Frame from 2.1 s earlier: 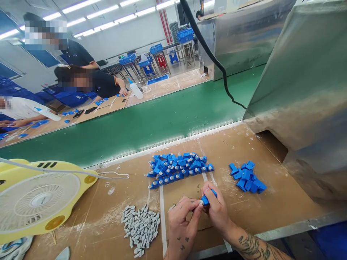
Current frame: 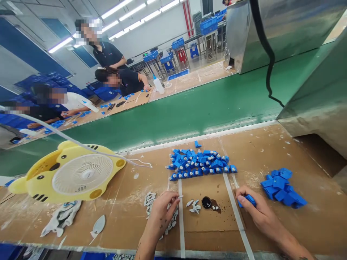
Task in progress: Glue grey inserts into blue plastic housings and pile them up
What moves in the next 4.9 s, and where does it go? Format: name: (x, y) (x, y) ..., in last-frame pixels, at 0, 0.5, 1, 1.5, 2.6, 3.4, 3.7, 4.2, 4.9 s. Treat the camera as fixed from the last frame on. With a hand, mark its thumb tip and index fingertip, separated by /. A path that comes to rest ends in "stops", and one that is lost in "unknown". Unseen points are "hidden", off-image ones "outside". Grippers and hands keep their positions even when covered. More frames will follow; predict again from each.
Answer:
blue plastic housing: (247, 201) (241, 204) (232, 196) (227, 185) hidden hidden hidden hidden hidden
blue plastic housing: hidden hidden hidden hidden (260, 177) (238, 209) (245, 201) (231, 196) (188, 147)
small grey insert: (180, 197) (205, 204) (223, 200) (217, 185) hidden hidden hidden hidden hidden
small grey insert: hidden hidden hidden hidden hidden hidden (209, 201) (223, 200) hidden
left hand: (176, 197)/(180, 198) (203, 202)/(204, 210) (222, 199)/(227, 204) (215, 185)/(220, 189) (161, 197)/(164, 198) (200, 202)/(201, 214) (205, 200)/(210, 204) (220, 199)/(228, 203) (181, 149)/(185, 150)
right hand: (236, 194)/(238, 206) (229, 194)/(237, 209) (224, 184)/(228, 197) (226, 186)/(222, 184) (254, 180)/(252, 178) (244, 203)/(234, 208) (237, 194)/(233, 195) (225, 185)/(228, 196) (271, 196)/(249, 191)

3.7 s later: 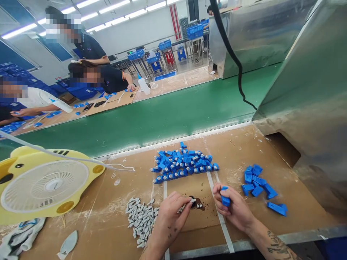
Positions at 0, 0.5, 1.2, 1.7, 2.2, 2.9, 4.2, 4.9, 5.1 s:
blue plastic housing: (225, 196) (213, 193) (173, 149) hidden hidden hidden hidden hidden hidden
blue plastic housing: hidden hidden hidden (240, 190) (214, 197) (221, 199) (186, 145) (188, 138) (188, 138)
blue plastic housing: hidden hidden hidden hidden hidden hidden hidden (234, 189) (225, 193)
small grey insert: (193, 201) (205, 198) hidden hidden hidden hidden hidden hidden hidden
small grey insert: hidden hidden hidden hidden hidden (188, 205) (181, 145) hidden hidden
left hand: (189, 200)/(194, 204) (203, 198)/(209, 200) (166, 151)/(170, 153) (159, 168)/(163, 169) (151, 204)/(158, 202) (185, 203)/(190, 210) (180, 146)/(183, 148) (158, 213)/(161, 212) (159, 210)/(163, 210)
right hand: (217, 191)/(215, 193) (207, 184)/(211, 194) (248, 190)/(230, 188) (234, 190)/(226, 186) (210, 199)/(204, 198) (212, 191)/(219, 202) (236, 182)/(229, 179) (224, 179)/(231, 191) (213, 187)/(220, 197)

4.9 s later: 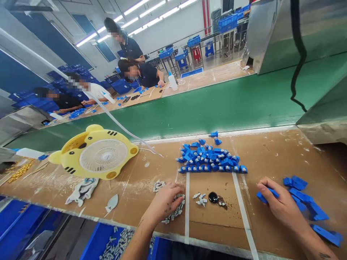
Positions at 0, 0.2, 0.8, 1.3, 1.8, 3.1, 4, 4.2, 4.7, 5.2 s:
blue plastic housing: (267, 195) (255, 196) (248, 203) (241, 192) (232, 179) hidden hidden hidden hidden hidden
blue plastic housing: hidden hidden hidden hidden hidden hidden (248, 198) (249, 197) (237, 191) hidden
small grey insert: hidden hidden (211, 197) (230, 192) (225, 173) hidden hidden hidden hidden hidden
small grey insert: hidden hidden hidden hidden hidden hidden (210, 199) (211, 198) (230, 194) hidden
left hand: (180, 197)/(183, 198) (181, 195)/(184, 196) (211, 195)/(214, 200) (226, 191)/(229, 197) (224, 170)/(226, 174) (185, 188)/(187, 191) (205, 195)/(208, 204) (206, 196)/(208, 206) (227, 194)/(233, 200) (213, 153)/(217, 158)
right hand: (255, 182)/(261, 196) (242, 187)/(247, 199) (237, 192)/(241, 206) (234, 176)/(231, 189) (231, 174)/(221, 178) unknown

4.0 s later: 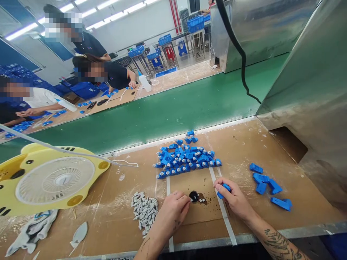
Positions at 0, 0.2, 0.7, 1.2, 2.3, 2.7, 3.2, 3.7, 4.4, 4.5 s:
blue plastic housing: (223, 191) (224, 190) (212, 187) hidden hidden hidden hidden hidden hidden hidden
blue plastic housing: hidden hidden hidden hidden (241, 163) (234, 185) (224, 198) (215, 191) (212, 195) (213, 198)
small grey insert: (191, 200) (192, 199) (206, 191) hidden hidden hidden hidden hidden hidden hidden
small grey insert: hidden hidden hidden hidden hidden (171, 196) (191, 199) (195, 198) (202, 196) (204, 199)
left hand: (186, 198)/(190, 206) (187, 198)/(190, 207) (203, 192)/(208, 197) (189, 154)/(192, 158) (151, 199)/(157, 201) (169, 197)/(174, 197) (188, 197)/(192, 202) (190, 197)/(193, 201) (199, 197)/(202, 202) (201, 199)/(203, 207)
right hand: (213, 184)/(215, 192) (214, 183)/(217, 192) (207, 177)/(207, 189) (218, 170)/(217, 165) (229, 166)/(233, 162) (221, 186)/(223, 189) (210, 197)/(216, 203) (207, 183)/(212, 192) (210, 189)/(205, 196) (212, 196)/(206, 201)

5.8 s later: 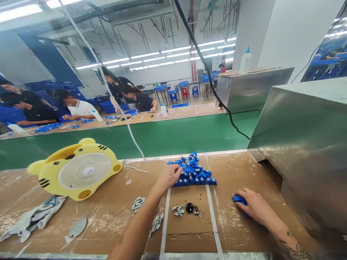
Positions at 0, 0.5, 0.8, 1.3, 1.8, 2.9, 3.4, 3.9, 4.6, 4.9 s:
blue plastic housing: (240, 200) (234, 191) (223, 199) (214, 199) (214, 194) (204, 195) hidden hidden hidden hidden
blue plastic housing: (245, 208) (245, 208) (245, 208) (245, 208) (245, 208) (245, 208) (244, 206) (239, 200) (217, 198) (218, 199)
small grey insert: hidden hidden hidden (187, 210) (193, 202) (198, 201) hidden hidden hidden hidden
left hand: (180, 167)/(178, 177) (159, 222)/(163, 221) (160, 217)/(166, 214) (184, 208)/(188, 212) (190, 201)/(192, 205) (194, 201)/(199, 204) (181, 169)/(184, 172) (169, 173)/(170, 177) (163, 207)/(166, 208) (166, 195)/(163, 197)
right hand: (237, 201)/(233, 198) (231, 195)/(228, 191) (219, 195)/(218, 199) (208, 194)/(210, 205) (211, 188)/(210, 201) (200, 188)/(201, 203) (234, 203)/(233, 197) (232, 199)/(228, 197) (209, 194)/(212, 202) (211, 193)/(210, 197)

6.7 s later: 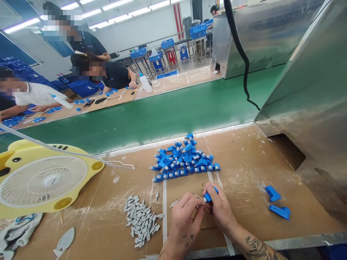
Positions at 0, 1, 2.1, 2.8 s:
blue plastic housing: (210, 194) (158, 166) hidden hidden
blue plastic housing: (272, 193) (269, 189) (219, 193) (211, 192)
small grey insert: hidden hidden (186, 204) (203, 196)
left hand: (199, 201)/(206, 207) (162, 162)/(166, 162) (183, 204)/(188, 210) (199, 196)/(204, 201)
right hand: (205, 182)/(206, 196) (259, 187)/(258, 185) (210, 189)/(214, 197) (205, 184)/(206, 196)

